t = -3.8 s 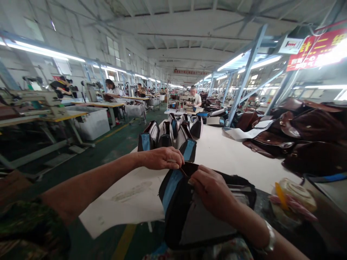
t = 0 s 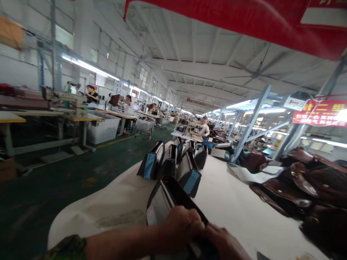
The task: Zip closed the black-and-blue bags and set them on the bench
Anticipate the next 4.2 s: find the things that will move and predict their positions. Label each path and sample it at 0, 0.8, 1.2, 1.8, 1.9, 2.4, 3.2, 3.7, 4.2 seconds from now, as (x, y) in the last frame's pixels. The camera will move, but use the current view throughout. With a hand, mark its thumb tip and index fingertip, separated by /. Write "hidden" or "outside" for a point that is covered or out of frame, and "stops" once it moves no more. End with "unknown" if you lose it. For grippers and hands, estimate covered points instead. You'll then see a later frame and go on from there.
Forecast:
black-and-blue bag with gray sides: (176, 220) outside outside outside outside outside outside outside outside
left hand: (202, 224)/(197, 229) outside outside outside outside outside outside outside outside
right hand: outside/(198, 243) outside outside outside outside outside outside outside outside

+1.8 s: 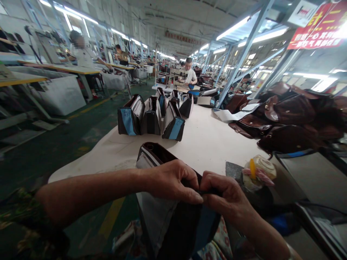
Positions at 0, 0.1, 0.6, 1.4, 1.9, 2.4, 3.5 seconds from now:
black-and-blue bag with gray sides: (178, 211) (178, 211) (174, 217) (197, 233) (158, 233) (162, 233) (162, 232)
left hand: (200, 203)/(194, 199) (198, 200)/(194, 200) (200, 197)/(185, 208) (188, 199)/(191, 210) (171, 223)/(177, 209) (192, 220)/(182, 211) (179, 203)/(172, 211)
right hand: (202, 198)/(207, 202) (201, 197)/(205, 201) (207, 206)/(197, 211) (210, 209)/(211, 214) (187, 218)/(189, 209) (189, 216)/(198, 210) (197, 204)/(186, 208)

